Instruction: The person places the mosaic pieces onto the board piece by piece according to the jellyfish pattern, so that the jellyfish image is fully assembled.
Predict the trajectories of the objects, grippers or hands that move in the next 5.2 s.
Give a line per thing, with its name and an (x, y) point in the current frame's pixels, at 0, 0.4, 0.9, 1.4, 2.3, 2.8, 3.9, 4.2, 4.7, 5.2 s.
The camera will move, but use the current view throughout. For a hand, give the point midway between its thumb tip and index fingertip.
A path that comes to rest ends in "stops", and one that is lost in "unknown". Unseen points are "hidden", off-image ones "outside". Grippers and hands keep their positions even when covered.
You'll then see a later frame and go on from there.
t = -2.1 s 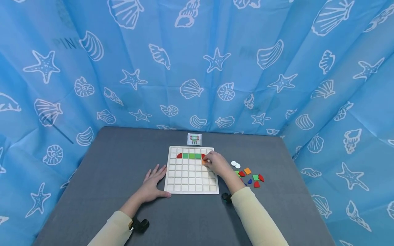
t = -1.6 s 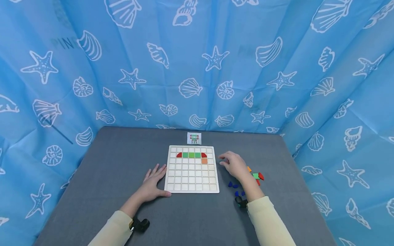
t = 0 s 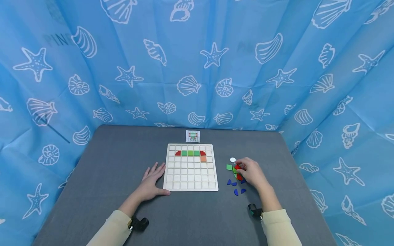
red quarter-circle tile: (238, 167) (218, 165) (205, 164) stops
green square tile: (229, 167) hidden hidden hidden hidden (229, 167) (225, 164) (218, 162) (206, 160) (197, 164)
right hand: (239, 167) (219, 165) (207, 164) (205, 166) (212, 164) (231, 164) (228, 164) (221, 162) (208, 161) (201, 164)

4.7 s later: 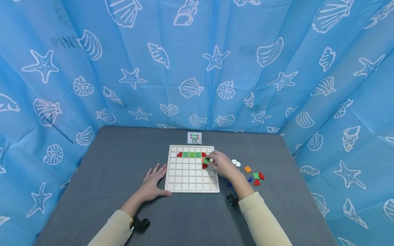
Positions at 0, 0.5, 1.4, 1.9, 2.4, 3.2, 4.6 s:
green square tile: (207, 161) (199, 166) stops
lime green square tile: (237, 172) (237, 172) (237, 172) hidden hidden (237, 171) (224, 165)
right hand: (209, 162) (202, 166) (203, 165) (219, 166) (231, 168) (238, 172) (228, 165)

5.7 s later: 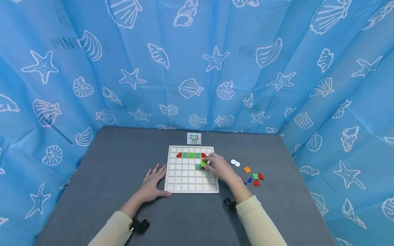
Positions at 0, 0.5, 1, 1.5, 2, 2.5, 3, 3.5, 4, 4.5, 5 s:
lime green square tile: (204, 163) (193, 165) stops
green square tile: (255, 176) (255, 176) (255, 176) (255, 176) (255, 176) (255, 176) (255, 176) (255, 176) (251, 174) (249, 174) (244, 171)
right hand: (206, 164) (197, 165) (195, 167) (195, 166) (210, 168) (236, 170) (254, 176) (259, 177) (255, 175) (253, 175) (248, 172)

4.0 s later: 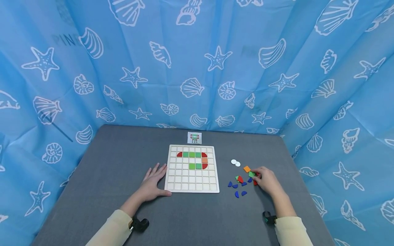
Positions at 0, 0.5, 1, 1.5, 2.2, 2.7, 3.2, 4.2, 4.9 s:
green square tile: (252, 174) (250, 174) (244, 171) (228, 163) (207, 160) (194, 162) (186, 165) stops
right hand: (255, 176) (254, 175) (249, 172) (232, 164) (210, 161) (198, 162) (190, 165) (187, 165) (208, 163)

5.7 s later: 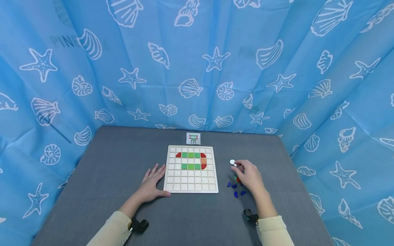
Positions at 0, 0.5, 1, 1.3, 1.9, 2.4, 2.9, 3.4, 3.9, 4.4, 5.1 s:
red quarter-circle tile: (257, 174) (257, 173) (257, 172) (256, 171) (253, 170) (247, 166) (225, 161) (204, 160) (189, 161) (178, 164) (178, 165)
right hand: (237, 166) (258, 171) (258, 174) (258, 173) (255, 173) (249, 168) (227, 162) (205, 162) (191, 162) (181, 167) (180, 166)

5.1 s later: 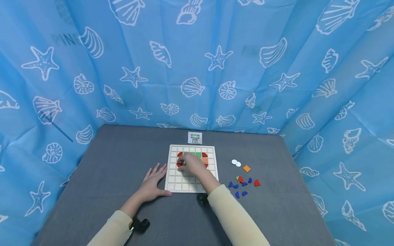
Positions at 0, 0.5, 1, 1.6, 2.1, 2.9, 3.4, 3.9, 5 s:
orange square tile: (247, 168) (247, 168) (247, 168) (247, 168) (247, 168) (248, 167) (238, 161) (224, 158) (194, 157)
right hand: (181, 166) (190, 162) (211, 162) (237, 165) (252, 166) (253, 169) (242, 163) (228, 159) (198, 157)

